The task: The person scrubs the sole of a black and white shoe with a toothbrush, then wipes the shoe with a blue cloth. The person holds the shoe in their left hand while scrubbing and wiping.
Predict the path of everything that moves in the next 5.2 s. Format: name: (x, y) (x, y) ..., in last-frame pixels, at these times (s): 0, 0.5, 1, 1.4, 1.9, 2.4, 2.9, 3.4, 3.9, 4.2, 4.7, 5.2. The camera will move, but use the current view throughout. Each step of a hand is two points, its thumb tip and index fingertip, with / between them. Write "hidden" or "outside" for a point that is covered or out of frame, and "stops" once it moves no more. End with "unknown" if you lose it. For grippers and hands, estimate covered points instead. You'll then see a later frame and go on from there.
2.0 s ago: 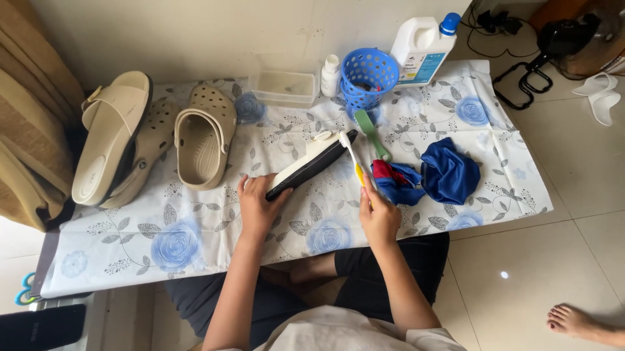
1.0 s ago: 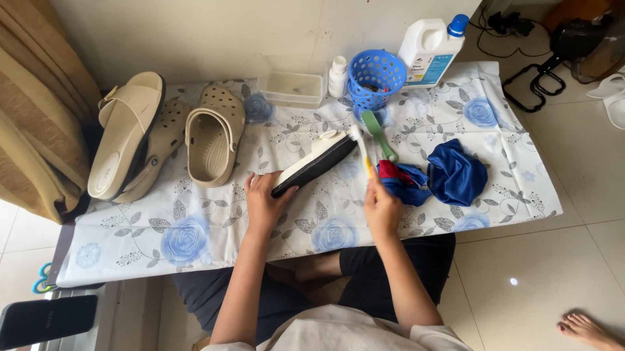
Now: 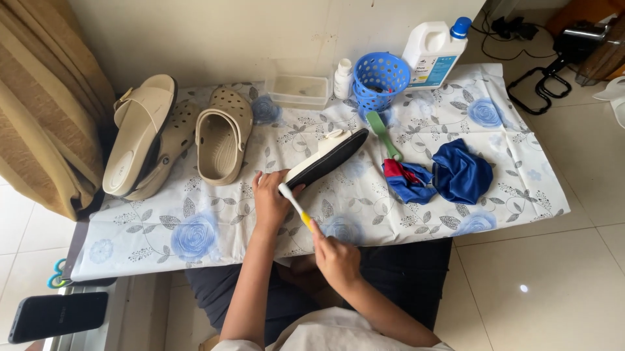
white sandal with black sole: (324, 159) (324, 159) (324, 160) (325, 159) (323, 161) (318, 162) (312, 166) (319, 162) (316, 165) (315, 159) (313, 166) (311, 167)
white and yellow toothbrush: (307, 219) (340, 183) (353, 172) (369, 170) (384, 162) (342, 182) stops
blue cloth with red patch: (409, 181) (409, 181) (409, 181) (409, 181) (409, 181) (411, 157) (349, 146) (296, 198) (383, 170) (308, 164) (337, 197) (370, 139)
left hand: (303, 187)/(290, 175) (304, 188)/(291, 177) (303, 188)/(291, 175) (304, 187)/(292, 176) (302, 187)/(290, 175) (300, 191)/(282, 174) (296, 193)/(286, 181) (290, 191)/(283, 183) (293, 192)/(281, 181) (290, 196)/(274, 186) (292, 199)/(275, 193) (292, 198)/(279, 191)
right hand: (314, 237)/(314, 223) (351, 205)/(350, 190) (357, 195)/(356, 182) (360, 197)/(358, 183) (364, 190)/(372, 175) (417, 169)/(416, 149) (346, 156)/(338, 145) (305, 188)/(285, 182) (395, 166)/(391, 152) (294, 176)/(286, 174) (354, 172)/(348, 164) (362, 139)/(351, 127)

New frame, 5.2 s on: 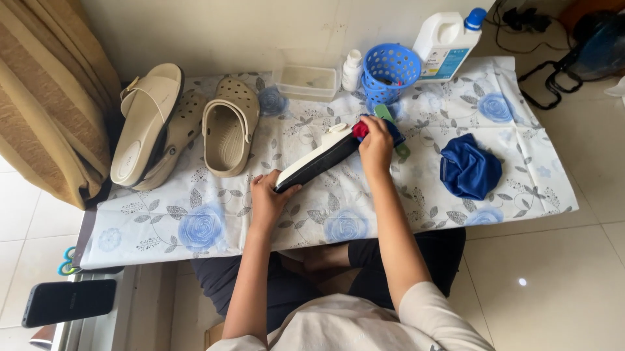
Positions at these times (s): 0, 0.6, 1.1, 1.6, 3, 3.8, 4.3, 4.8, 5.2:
white sandal with black sole: (320, 158) (314, 162) (321, 158) (326, 153) (332, 164) (351, 171) (345, 182) (358, 189) (321, 177)
blue cloth with red patch: (381, 131) (364, 140) (384, 140) (293, 200) (409, 158) (411, 190) (420, 193) (419, 182) (331, 189)
left hand: (300, 189)/(287, 182) (300, 189)/(286, 182) (298, 190)/(284, 184) (288, 187)/(284, 185) (370, 164)/(368, 156) (363, 179)/(360, 183) (381, 197)/(376, 191) (365, 201)/(360, 198) (322, 188)/(308, 187)
right hand: (373, 131)/(362, 118) (347, 143)/(336, 132) (405, 134)/(401, 115) (274, 212)/(262, 206) (410, 158)/(399, 140) (373, 200)/(356, 192) (408, 217)/(399, 200) (440, 180)/(444, 166) (345, 185)/(333, 179)

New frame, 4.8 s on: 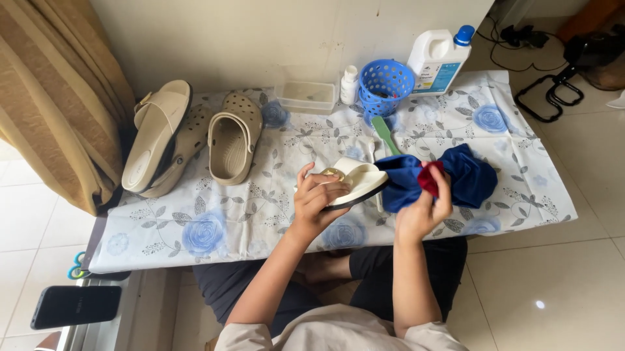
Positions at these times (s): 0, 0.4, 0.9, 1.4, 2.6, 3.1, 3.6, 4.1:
white sandal with black sole: (347, 185) (312, 174) (280, 182) (304, 179) (290, 177) (307, 178) (315, 184) (318, 173)
white and yellow toothbrush: (373, 156) (373, 156) (373, 156) (373, 156) (373, 156) (373, 156) (384, 160) (397, 151)
blue cloth with red patch: (407, 181) (326, 191) (345, 169) (335, 182) (350, 203) (425, 187) (425, 193) (425, 193)
left hand: (353, 197)/(348, 194) (313, 185)/(300, 184) (270, 204)/(267, 206) (286, 202)/(279, 202) (269, 200)/(257, 203) (274, 191)/(266, 193) (266, 196)/(252, 201) (332, 210)/(279, 180)
right hand: (427, 179)/(429, 165) (340, 189)/(328, 182) (363, 167)/(356, 156) (349, 181)/(340, 174) (382, 186)/(369, 171) (390, 183)/(405, 169) (385, 182)/(391, 181) (395, 176)/(399, 165)

